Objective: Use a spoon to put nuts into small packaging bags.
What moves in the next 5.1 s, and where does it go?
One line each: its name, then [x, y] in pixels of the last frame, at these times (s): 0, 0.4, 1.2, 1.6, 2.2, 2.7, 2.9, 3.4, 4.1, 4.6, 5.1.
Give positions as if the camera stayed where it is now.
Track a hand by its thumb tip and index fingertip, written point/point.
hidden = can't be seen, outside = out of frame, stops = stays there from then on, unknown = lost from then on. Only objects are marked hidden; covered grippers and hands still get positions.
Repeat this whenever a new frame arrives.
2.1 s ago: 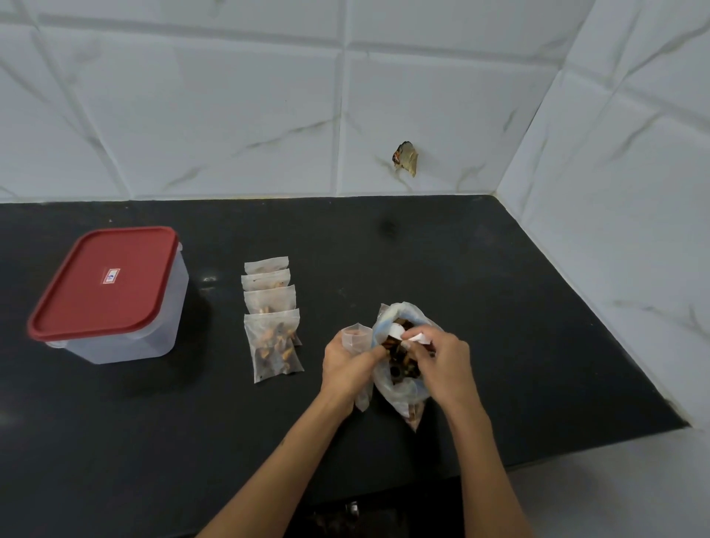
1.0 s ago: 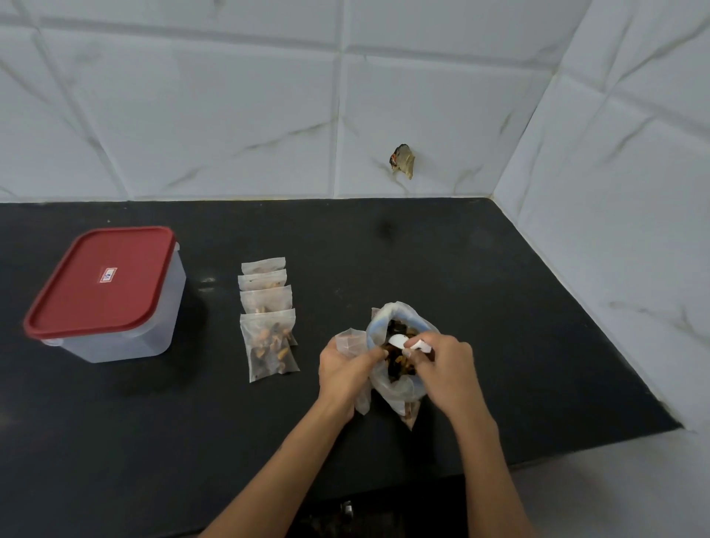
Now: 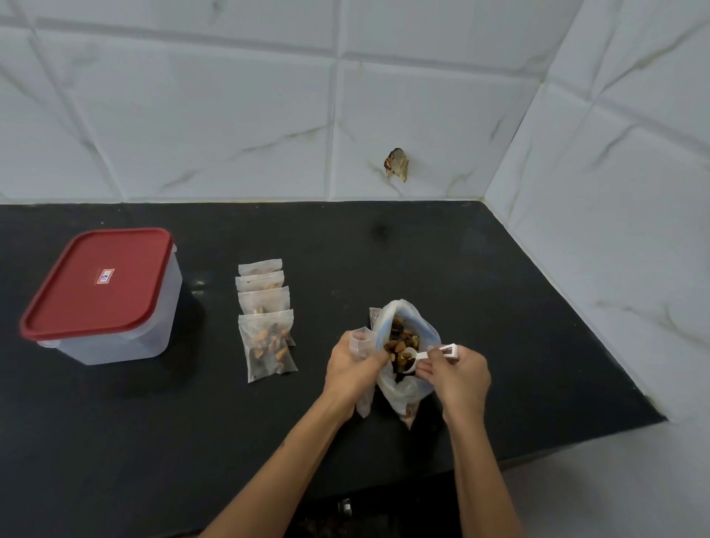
white plastic measuring spoon: [427, 355] [419, 341] [420, 353] [416, 354] [425, 344] [443, 308] [437, 309] [417, 305] [417, 298] [408, 297] [408, 303]
small clear zip bag: [362, 364] [358, 365] [367, 355] [359, 355] [368, 330] [401, 323] [401, 320] [390, 316] [389, 310] [381, 306] [382, 310]
left hand: [389, 355]/[374, 334] [384, 361]/[372, 334] [393, 351]/[380, 325] [381, 350]/[377, 335] [387, 336]/[364, 308] [415, 328]/[394, 302] [420, 326]/[395, 305] [418, 316]/[392, 289] [421, 310]/[394, 291] [416, 309]/[389, 286] [418, 314]/[392, 293]
right hand: [432, 349]/[431, 351] [419, 335]/[422, 328] [421, 353]/[418, 354] [418, 358]/[416, 356] [429, 348]/[429, 347] [449, 307]/[448, 305] [442, 304]/[439, 301] [422, 317]/[408, 306] [418, 302]/[411, 295] [410, 310]/[398, 300] [411, 313]/[401, 302]

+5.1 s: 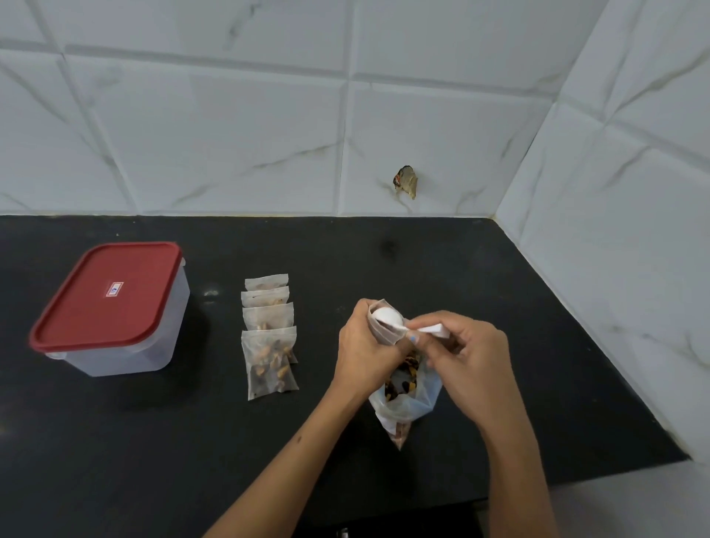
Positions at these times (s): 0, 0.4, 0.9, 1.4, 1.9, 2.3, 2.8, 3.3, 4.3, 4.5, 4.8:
white plastic measuring spoon: [410, 326] [430, 320] [434, 364] [416, 394] [401, 393] [410, 395] [418, 355] [402, 357] [415, 363] [418, 370] [416, 377]
small clear zip bag: [385, 331] [387, 331] [350, 379] [359, 403] [360, 402] [357, 399] [346, 390] [348, 336] [356, 372] [354, 370] [361, 366]
large open plastic bag of nuts: [406, 384] [406, 384] [406, 384] [405, 378] [405, 382] [400, 385] [388, 389] [388, 377] stops
left hand: [422, 336]/[395, 313] [414, 338]/[393, 310] [388, 370]/[359, 364] [390, 407]/[365, 384] [389, 410]/[361, 385] [391, 407]/[361, 380] [389, 368]/[356, 368] [376, 334]/[365, 331] [379, 364]/[368, 353] [378, 367]/[368, 352] [383, 367]/[380, 349]
right hand: [413, 337]/[402, 325] [435, 317]/[433, 312] [439, 364]/[431, 359] [417, 394]/[407, 395] [411, 395]/[394, 385] [412, 394]/[404, 377] [422, 361]/[414, 346] [406, 366]/[392, 360] [414, 360]/[413, 356] [419, 371]/[414, 369] [422, 381]/[418, 373]

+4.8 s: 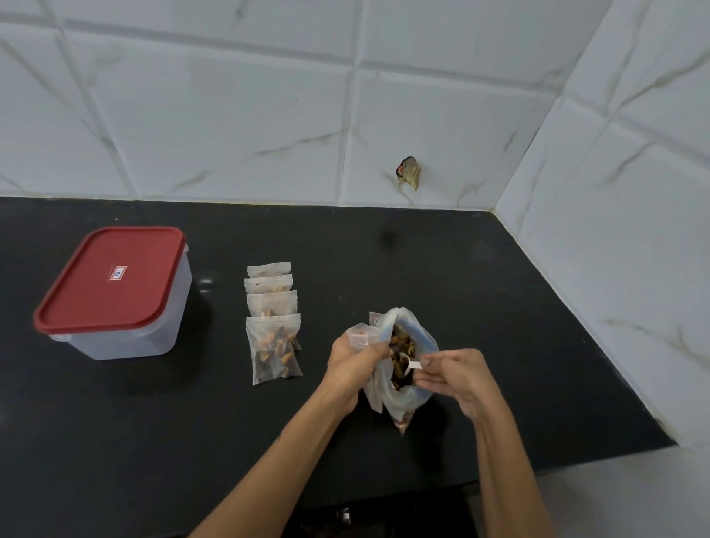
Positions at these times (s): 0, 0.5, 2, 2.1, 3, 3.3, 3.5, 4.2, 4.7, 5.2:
white plastic measuring spoon: [418, 365] [411, 369] [434, 321] [431, 324] [429, 318] [446, 316] [424, 352] [407, 365] [415, 378] [424, 381]
small clear zip bag: [365, 354] [360, 356] [402, 322] [401, 323] [396, 314] [370, 310] [349, 334] [355, 378] [357, 365] [364, 361]
large open plastic bag of nuts: [403, 364] [395, 367] [401, 374] [401, 374] [401, 374] [401, 374] [401, 374] [394, 376] [400, 375] [408, 373]
left hand: [387, 354]/[384, 337] [383, 359]/[378, 339] [424, 327]/[399, 301] [425, 331]/[399, 302] [426, 319]/[402, 293] [397, 316]/[378, 295] [379, 333]/[353, 316] [382, 368]/[376, 363] [383, 370]/[378, 357] [392, 370]/[384, 356]
right hand: [424, 369]/[420, 361] [412, 373]/[407, 368] [436, 323]/[433, 306] [428, 328]/[420, 310] [430, 317]/[422, 303] [450, 320]/[448, 307] [425, 355]/[419, 341] [414, 358]/[407, 358] [428, 373]/[414, 373] [429, 388]/[418, 377]

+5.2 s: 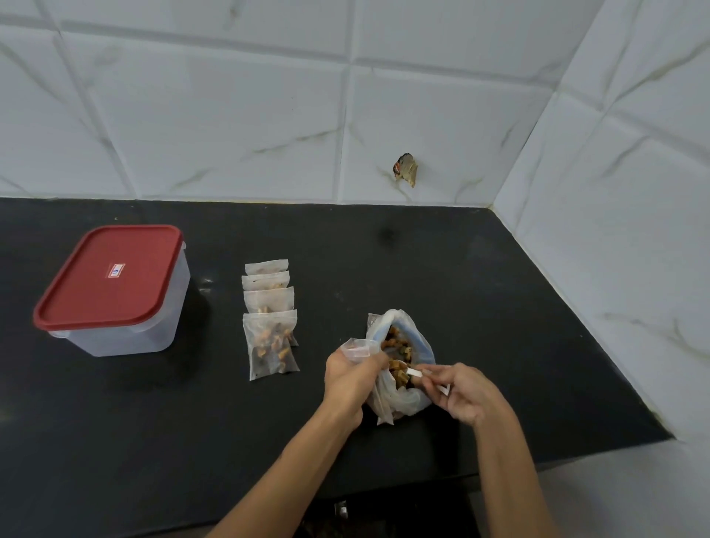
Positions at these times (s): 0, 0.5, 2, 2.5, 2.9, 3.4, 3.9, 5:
white plastic measuring spoon: [419, 375] [414, 366] [437, 333] [433, 323] [431, 312] [438, 314] [428, 341] [406, 364]
small clear zip bag: [359, 356] [354, 356] [407, 330] [403, 323] [404, 318] [404, 318] [374, 316] [343, 316]
left hand: [387, 364]/[379, 351] [381, 369]/[376, 358] [430, 334]/[406, 311] [431, 328]/[410, 303] [434, 320]/[412, 297] [431, 323]/[412, 299] [406, 324]/[375, 301] [382, 298]/[345, 297]
right hand: [425, 383]/[414, 372] [420, 374]/[410, 364] [440, 336]/[422, 320] [441, 327]/[422, 318] [443, 320]/[424, 306] [443, 316]/[428, 308] [432, 344]/[428, 332] [381, 397]/[412, 351]

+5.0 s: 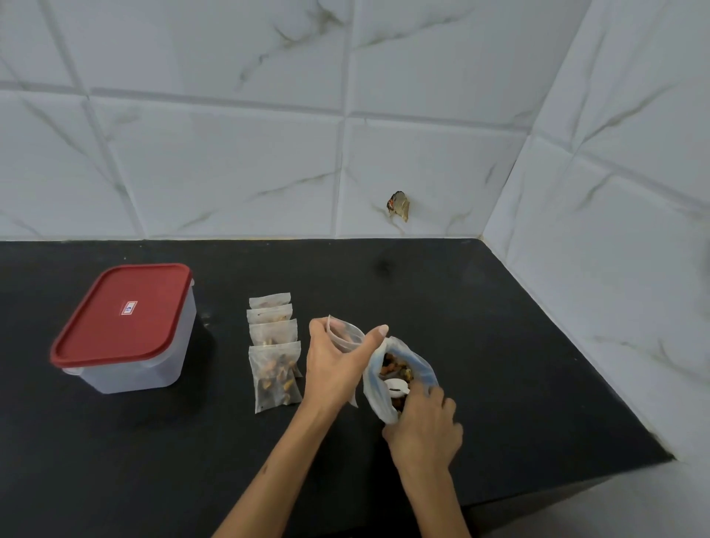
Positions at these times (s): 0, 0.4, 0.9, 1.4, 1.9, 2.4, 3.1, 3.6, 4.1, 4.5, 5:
small clear zip bag: [346, 345] [362, 357] [314, 338] [262, 347] [265, 357] [261, 352] [255, 356] [261, 357] [269, 356] [284, 366] [289, 399]
left hand: [382, 326]/[347, 327] [345, 294]/[361, 329] [294, 302]/[307, 309] [231, 316]/[240, 310] [240, 333]/[250, 324] [243, 326]/[248, 329] [235, 327]/[241, 324] [244, 327]/[251, 328] [249, 330]/[256, 331] [266, 342]/[271, 346] [261, 373]/[268, 380]
right hand: [384, 425]/[413, 378] [347, 356]/[351, 328] [319, 325]/[314, 321] [273, 323]/[266, 313] [246, 335]/[247, 319] [243, 327]/[239, 335] [238, 326]/[234, 331] [255, 331]/[250, 339] [279, 337]/[276, 344] [293, 344]/[303, 356] [291, 363]/[304, 375]

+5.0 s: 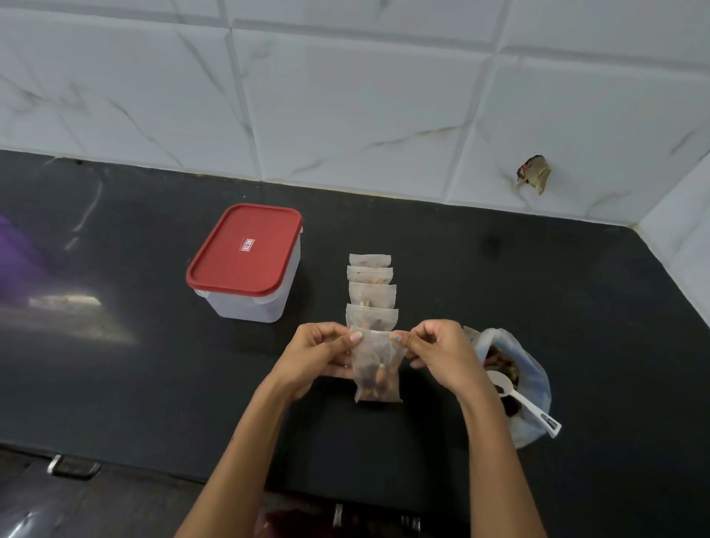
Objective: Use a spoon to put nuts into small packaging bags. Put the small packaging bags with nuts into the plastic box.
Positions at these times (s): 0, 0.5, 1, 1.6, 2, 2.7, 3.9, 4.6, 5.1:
white plastic measuring spoon: [522, 400] [522, 400] [522, 400] [522, 400] [522, 400] [549, 396] [555, 388] [554, 385] [624, 399]
large open plastic bag of nuts: [513, 385] [513, 385] [513, 385] [513, 385] [503, 398] [566, 420] stops
left hand: [360, 336]/[365, 344] [359, 346]/[348, 324] [350, 355]/[354, 336] [374, 347]/[384, 321] [467, 369]/[480, 351] [506, 381]/[517, 386] [506, 367]/[515, 361] [508, 384]/[520, 371] [615, 433]/[638, 414]
right hand: [390, 332]/[401, 348] [386, 344]/[395, 332] [375, 359]/[378, 336] [406, 329]/[414, 310] [541, 381]/[545, 367] [549, 395]/[553, 398] [552, 387]/[551, 380] [556, 386]/[555, 379] [622, 416]/[620, 410]

